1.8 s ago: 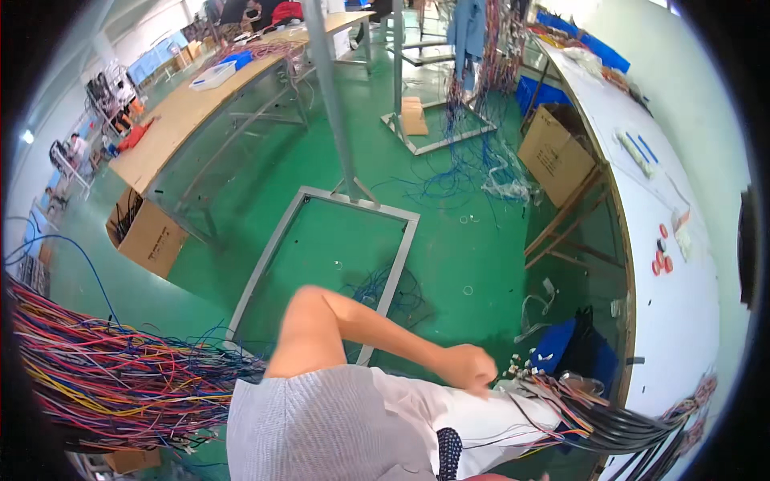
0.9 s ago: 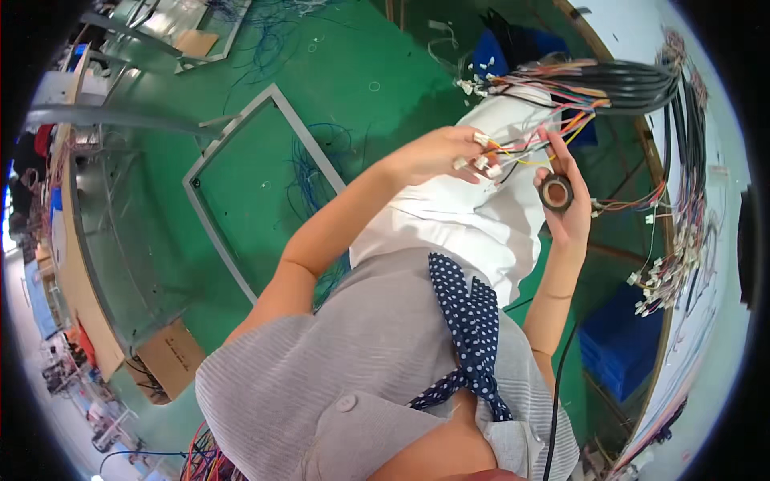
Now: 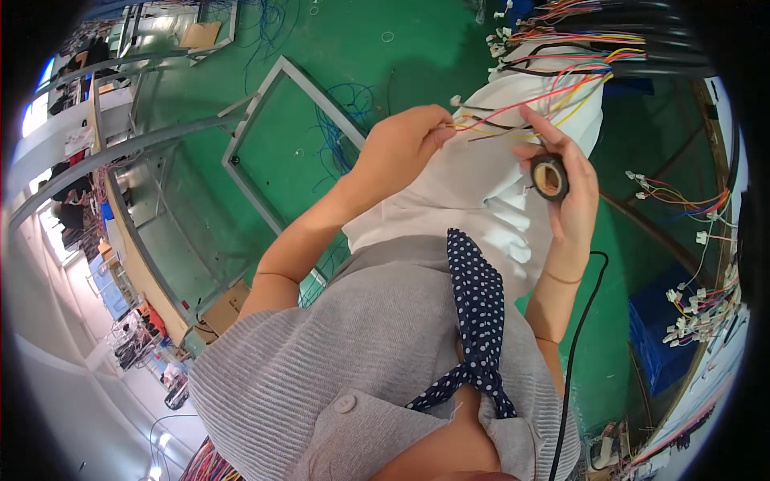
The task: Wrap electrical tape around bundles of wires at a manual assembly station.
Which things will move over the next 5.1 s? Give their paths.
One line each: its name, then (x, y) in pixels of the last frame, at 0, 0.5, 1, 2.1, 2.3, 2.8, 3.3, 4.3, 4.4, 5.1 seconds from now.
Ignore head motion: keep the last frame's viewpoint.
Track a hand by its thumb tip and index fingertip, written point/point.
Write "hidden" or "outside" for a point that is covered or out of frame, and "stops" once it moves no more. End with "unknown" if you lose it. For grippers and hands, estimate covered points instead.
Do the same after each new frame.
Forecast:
black electrical tape roll: (549, 178) (494, 196) (502, 213) (475, 154) (472, 155) (473, 160) (468, 172) (489, 166) (496, 174) (509, 165)
black-sleeved bundle of red, yellow and grey wires: (553, 100) (560, 112) (574, 128) (548, 109) (541, 111) (538, 122) (536, 123) (541, 127) (539, 128) (556, 129)
left hand: (451, 135)/(449, 124) (457, 170)/(456, 162) (469, 190)/(471, 184) (456, 143)/(452, 137) (452, 148)/(441, 143) (456, 153)/(446, 148) (452, 154)/(456, 138) (460, 176)/(448, 172) (456, 172)/(446, 172) (475, 157)/(469, 183)
right hand: (577, 143)/(538, 126) (483, 194)/(492, 172) (498, 189)/(503, 182) (468, 174)/(472, 125) (462, 176)/(471, 131) (465, 194)/(473, 133) (464, 212)/(484, 124) (479, 182)/(476, 138) (483, 198)/(478, 166) (498, 194)/(497, 144)

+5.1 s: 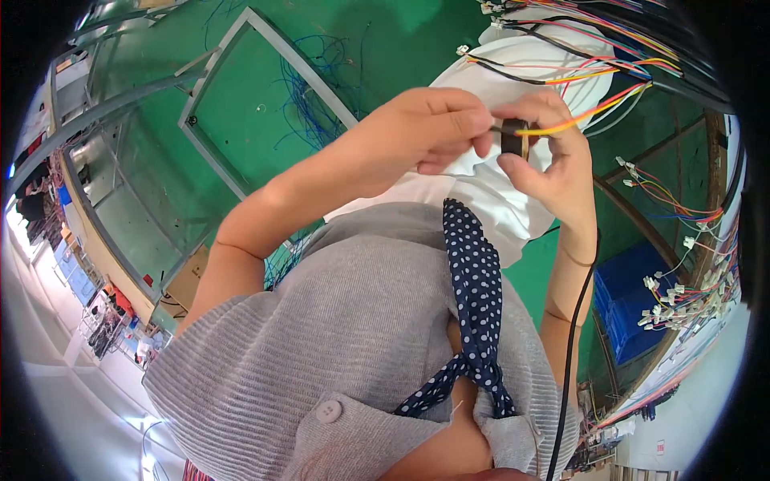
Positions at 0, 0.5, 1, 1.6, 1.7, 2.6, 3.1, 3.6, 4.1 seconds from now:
black electrical tape roll: (515, 139) (509, 124) (545, 142) (528, 106) (526, 102) (517, 92) (550, 162) (565, 171) (579, 181)
black-sleeved bundle of red, yellow and grey wires: (581, 117) (585, 120) (584, 115) (579, 98) (585, 91) (590, 97) (591, 128) (611, 127) (609, 116)
left hand: (485, 128)/(474, 154) (481, 158)/(470, 167) (477, 144)/(463, 148) (529, 119)/(525, 170) (541, 115)/(529, 172) (510, 142)/(492, 140) (498, 140)/(489, 135) (491, 122)/(482, 125) (483, 128)/(511, 104)
right hand: (500, 168)/(504, 115) (496, 178)/(502, 83) (556, 171)/(522, 132) (535, 139)/(523, 82) (537, 133)/(524, 77) (542, 139)/(533, 130) (520, 147)/(516, 128) (630, 238)/(619, 241) (594, 152)/(571, 160)

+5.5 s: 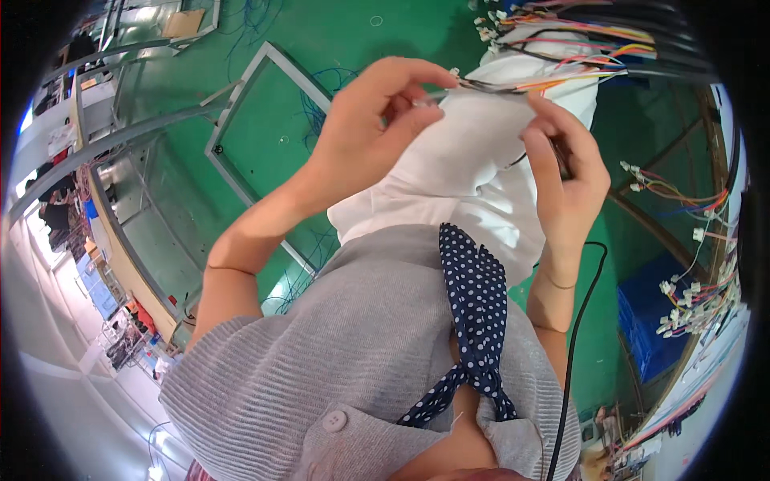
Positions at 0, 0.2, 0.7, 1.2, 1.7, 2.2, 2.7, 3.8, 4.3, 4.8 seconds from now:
black electrical tape roll: (559, 156) (503, 170) (480, 86) (464, 81) (470, 91) (480, 117) (478, 125) (471, 112) (481, 123) (510, 180)
black-sleeved bundle of red, yellow and grey wires: (553, 82) (529, 57) (539, 54) (525, 60) (525, 73) (538, 96) (533, 75) (529, 94) (536, 87) (548, 108)
left hand: (434, 120)/(447, 87) (421, 88)/(424, 62) (422, 66)/(428, 61) (442, 86)/(435, 83) (444, 99)/(436, 85) (445, 111)/(448, 93) (453, 119)/(449, 93) (448, 108)/(446, 112) (448, 117)/(438, 113) (455, 137)/(450, 135)
right hand: (531, 133)/(528, 120) (518, 151)/(506, 125) (478, 95)/(468, 56) (471, 97)/(462, 49) (472, 113)/(460, 55) (481, 136)/(478, 82) (490, 136)/(477, 103) (479, 144)/(465, 87) (497, 158)/(493, 82) (519, 158)/(494, 155)

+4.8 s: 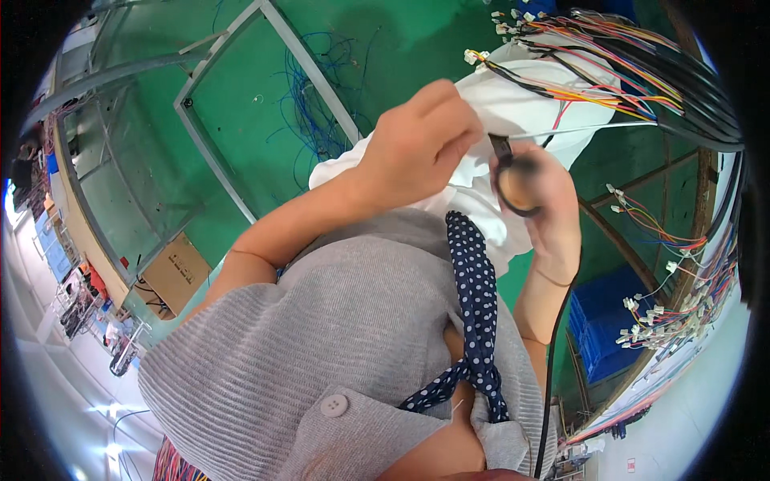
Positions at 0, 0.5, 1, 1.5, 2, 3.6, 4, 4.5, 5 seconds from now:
black electrical tape roll: (520, 185) (523, 148) (521, 115) (553, 202) (539, 152) (557, 195) hidden hidden hidden
black-sleeved bundle of red, yellow and grey wires: (575, 129) (581, 130) (581, 137) (582, 158) (590, 157) (590, 175) (588, 92) stops
black-sleeved bundle of pink, blue and orange wires: (656, 232) (656, 232) (656, 232) (656, 232) (656, 232) (656, 232) (656, 232) (661, 223) (673, 221)
left hand: (474, 130)/(470, 128) (476, 150)/(476, 146) (476, 170)/(473, 165) (475, 174)/(471, 168) (473, 197)/(471, 188) (452, 157)/(468, 153) (412, 123)/(441, 116) (593, 155)/(631, 153) (679, 226)/(674, 243)
right hand: (536, 167)/(506, 156) (498, 159)/(491, 108) (560, 167)/(539, 91) (560, 194)/(519, 172) (531, 203)/(545, 97) (540, 181)/(530, 172) (644, 294)/(626, 303) (633, 243)/(624, 222) (614, 280)/(600, 268)

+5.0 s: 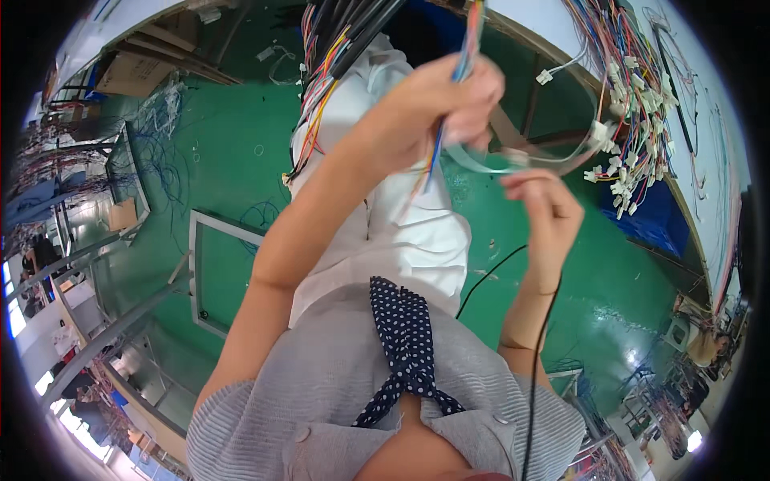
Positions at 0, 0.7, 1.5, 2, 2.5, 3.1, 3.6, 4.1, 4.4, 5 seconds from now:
black electrical tape roll: hidden (460, 194) (405, 191) (372, 190) (362, 215) (363, 211) (373, 230) (353, 210) (375, 220) (352, 208)
black-sleeved bundle of pink, blue and orange wires: (455, 96) (435, 127) (452, 80) (399, 123) (380, 150) (387, 154) (395, 140) (379, 154) (372, 153) (388, 160)
left hand: (472, 86)/(507, 97) (393, 218)/(401, 197) (353, 165)/(342, 140) (357, 235)/(349, 243) (335, 224)/(337, 255) (348, 228)/(361, 248) (361, 223)/(355, 239) (351, 232)/(359, 261) (341, 229)/(341, 257) (361, 252)/(361, 274)
right hand: (524, 187)/(508, 192) (474, 156)/(451, 181) (520, 160)/(502, 163) (378, 216)/(369, 176) (375, 245)/(347, 192) (383, 242)/(359, 211) (386, 254)/(362, 187) (365, 247)/(332, 190) (380, 240)/(358, 212) (374, 253)/(334, 177)

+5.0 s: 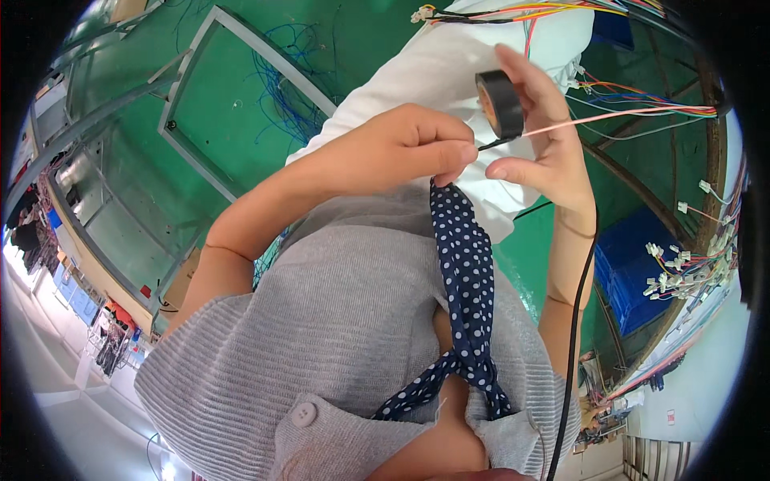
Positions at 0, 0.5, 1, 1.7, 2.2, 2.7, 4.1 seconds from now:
black electrical tape roll: (499, 105) (491, 84) (526, 141) (518, 127) (518, 138) (519, 137) hidden
black-sleeved bundle of pink, blue and orange wires: (608, 115) (609, 99) (602, 111) (604, 106) (616, 124) (624, 126) (651, 90)
left hand: (473, 159)/(448, 180) (455, 150)/(424, 168) (453, 139)/(423, 167) (445, 138)/(419, 159) (454, 184)/(434, 179) (465, 211)/(437, 199) outside
right hand: (488, 171)/(501, 55) (633, 139)/(534, 130) (525, 175)/(502, 119) (504, 155)/(503, 101) (519, 137)/(529, 86) (506, 144)/(524, 102) (590, 140)/(580, 143)

